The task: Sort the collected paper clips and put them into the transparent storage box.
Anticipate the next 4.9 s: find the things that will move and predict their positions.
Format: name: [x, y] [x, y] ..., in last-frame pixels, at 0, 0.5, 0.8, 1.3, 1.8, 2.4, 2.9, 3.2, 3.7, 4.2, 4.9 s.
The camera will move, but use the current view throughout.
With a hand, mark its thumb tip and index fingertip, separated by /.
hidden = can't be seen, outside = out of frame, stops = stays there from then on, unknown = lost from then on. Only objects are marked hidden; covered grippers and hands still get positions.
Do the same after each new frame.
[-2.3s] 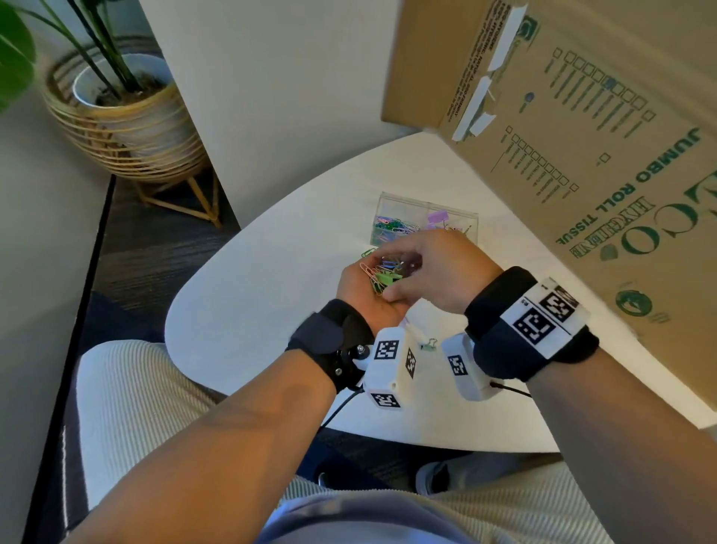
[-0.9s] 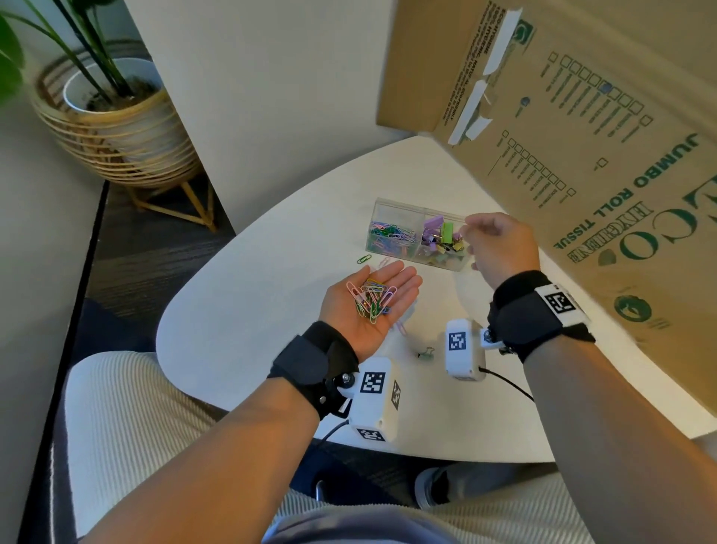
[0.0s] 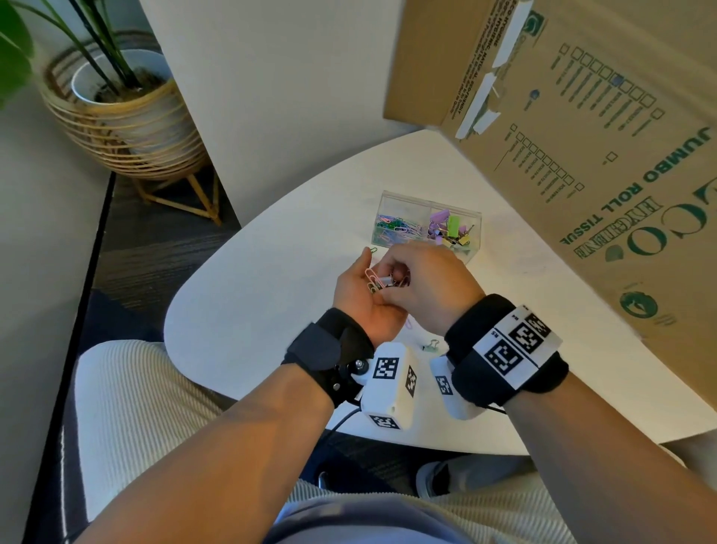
bunch of colored paper clips: [378, 282] [390, 293] [390, 291] [372, 295] [377, 290] [372, 281] [365, 288] [354, 297] [356, 291] [365, 294] [358, 297]
white binder clip: [387, 280] [396, 266] [401, 265] [475, 211] hidden hidden hidden hidden hidden hidden hidden
left hand: [369, 252]/[406, 256] [385, 259]/[421, 253] [386, 256]/[419, 253] [368, 265]/[400, 261] [372, 259]/[402, 256] [367, 252]/[400, 245] [357, 256]/[387, 250] [347, 265]/[377, 258] [348, 260]/[378, 254] [362, 260]/[396, 253] [357, 263]/[386, 259]
right hand: [375, 295]/[380, 282] [385, 283]/[394, 266] [392, 274]/[383, 254] [477, 214]/[482, 207] [422, 247]/[413, 245] [375, 289]/[368, 265] [388, 260]/[392, 236] [407, 202]/[413, 186] [404, 236]/[395, 238] [373, 296]/[352, 282] [401, 213]/[404, 195]

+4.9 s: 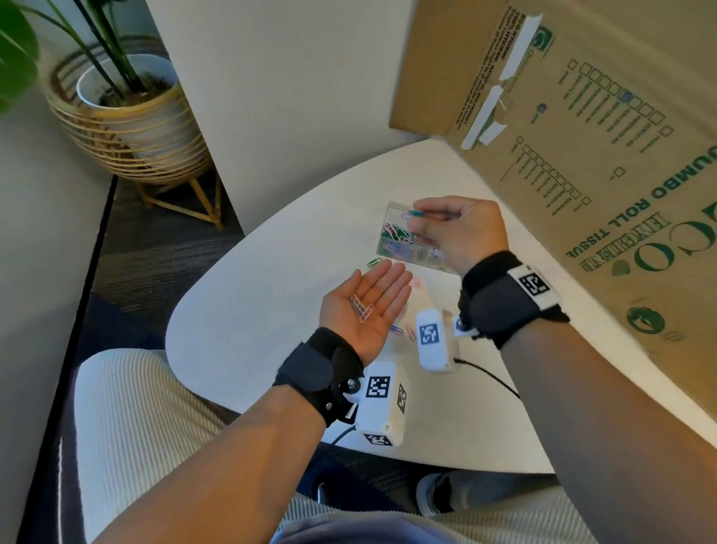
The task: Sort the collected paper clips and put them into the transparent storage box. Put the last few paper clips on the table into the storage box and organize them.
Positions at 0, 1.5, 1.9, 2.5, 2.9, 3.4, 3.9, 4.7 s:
bunch of colored paper clips: [362, 307] [367, 288] [382, 268] [405, 239] stops
small teal binder clip: [435, 360] [435, 360] [435, 360] [435, 360] [442, 352] [474, 245] hidden hidden
small cluster of colored paper clips: hidden hidden hidden [395, 299] [395, 299] [399, 292] [397, 306] [386, 313]
left hand: [363, 274]/[392, 270] [370, 263]/[401, 256] [367, 276]/[396, 273] [363, 284]/[374, 279] [391, 340]/[400, 314] [398, 332]/[409, 314] [377, 296]/[391, 255] [368, 331]/[380, 291]
right hand: [408, 226]/[411, 207] [377, 301]/[364, 288] [382, 307]/[381, 299] [424, 233]/[425, 236] [424, 361]/[431, 343] [477, 234]/[473, 232] [503, 343]/[494, 323] [386, 335]/[396, 304]

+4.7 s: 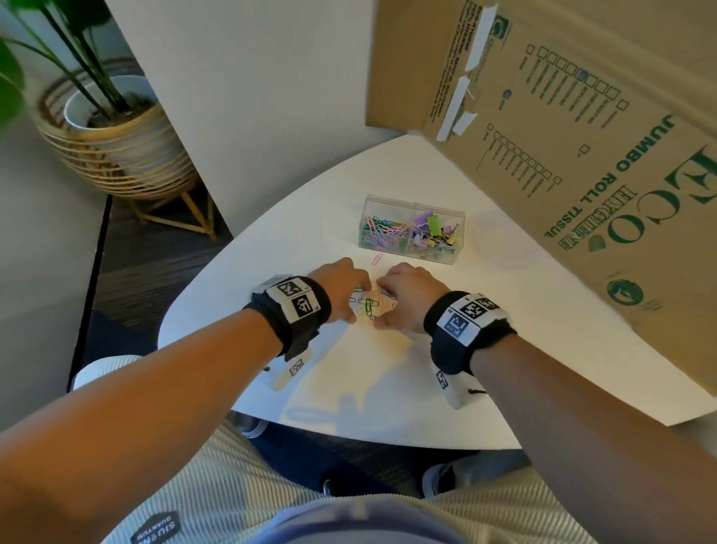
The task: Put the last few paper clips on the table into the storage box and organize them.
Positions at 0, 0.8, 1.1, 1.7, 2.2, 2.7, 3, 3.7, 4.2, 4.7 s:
small cluster of colored paper clips: [371, 304] [380, 307] [378, 307] [376, 318] [376, 313] [376, 313] [376, 313] [380, 313] [368, 314] [368, 314]
left hand: [354, 323]/[364, 283] [368, 324]/[374, 291] [368, 322]/[374, 283] [358, 306]/[364, 303] [353, 252]/[357, 250] [373, 216]/[375, 215] [377, 251]/[379, 225] [378, 308]/[376, 310] [360, 294]/[366, 290] [363, 245]/[365, 236]
right hand: [371, 325]/[380, 295] [381, 335]/[384, 292] [388, 318]/[383, 294] [389, 302]/[385, 300] [393, 212]/[389, 205] [401, 222]/[391, 217] [394, 324]/[399, 279] [390, 309]/[385, 311] [399, 299]/[393, 299] [390, 207]/[387, 203]

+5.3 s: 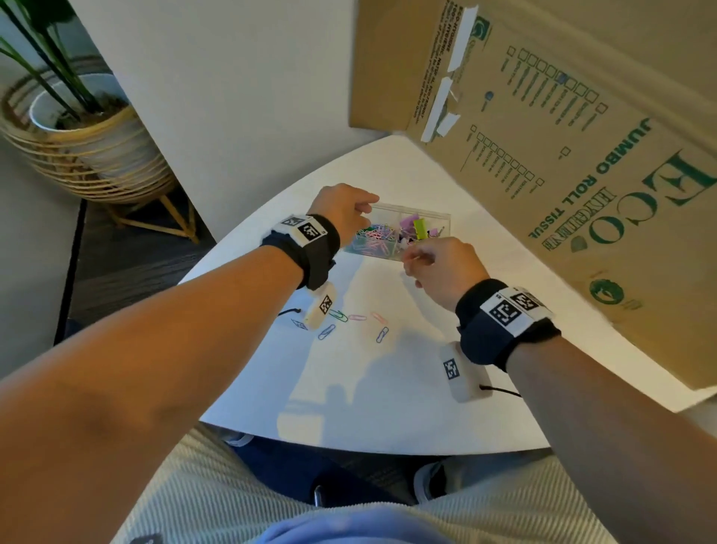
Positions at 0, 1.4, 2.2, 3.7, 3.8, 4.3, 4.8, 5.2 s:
small cluster of colored paper clips: [351, 323] [347, 329] [346, 319] [366, 215] hidden hidden hidden hidden
pink paper clip: [357, 317] [357, 317] [357, 317] [357, 317] [357, 317] [359, 314] [357, 283] [356, 256]
pink paper clip: [379, 319] [379, 319] [379, 319] [379, 319] [379, 319] [389, 318] [387, 281] [385, 249]
left hand: [364, 220]/[373, 197] [328, 316]/[333, 312] [328, 314]/[326, 310] [361, 213]/[358, 214] [372, 221]/[365, 214] [359, 319]/[356, 310] [364, 327]/[358, 321] [363, 326]/[357, 320]
right hand: [410, 261]/[397, 264] [378, 313]/[357, 304] [376, 313]/[364, 313] [392, 220]/[381, 218] [395, 238]/[382, 240] [392, 315]/[389, 312] [384, 327]/[395, 322] [386, 330]/[392, 324]

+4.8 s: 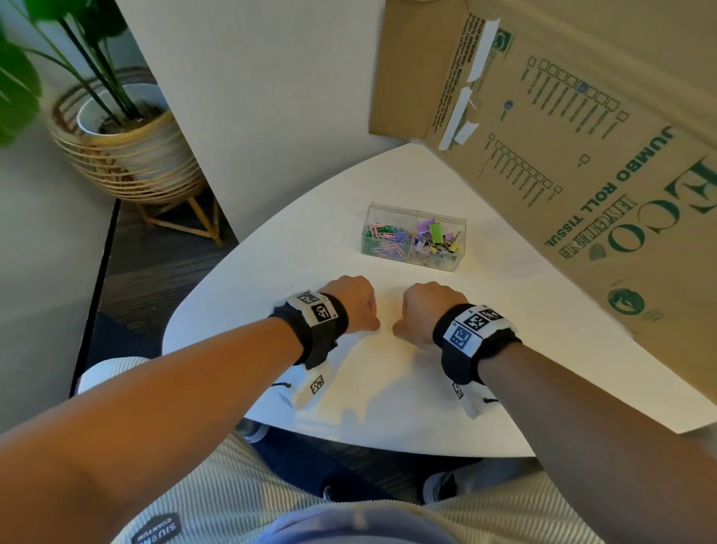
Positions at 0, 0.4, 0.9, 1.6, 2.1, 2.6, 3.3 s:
pink paper clip: [374, 282] [374, 256] [374, 221] hidden hidden hidden hidden
pink paper clip: [404, 280] [404, 250] [405, 212] hidden hidden hidden hidden
clear plastic box lid: hidden hidden hidden [418, 218] [423, 198] [416, 225] [419, 229]
left hand: [379, 326]/[373, 320] [379, 325]/[372, 318] [367, 221]/[367, 224] [370, 199]/[367, 213] [369, 194]/[379, 189] [358, 241]/[365, 223] [373, 233]/[373, 225]
right hand: [399, 326]/[410, 322] [401, 329]/[407, 324] [407, 213]/[403, 213] [465, 212]/[465, 232] [489, 212]/[467, 197] [462, 251]/[442, 236] [447, 256]/[437, 252]

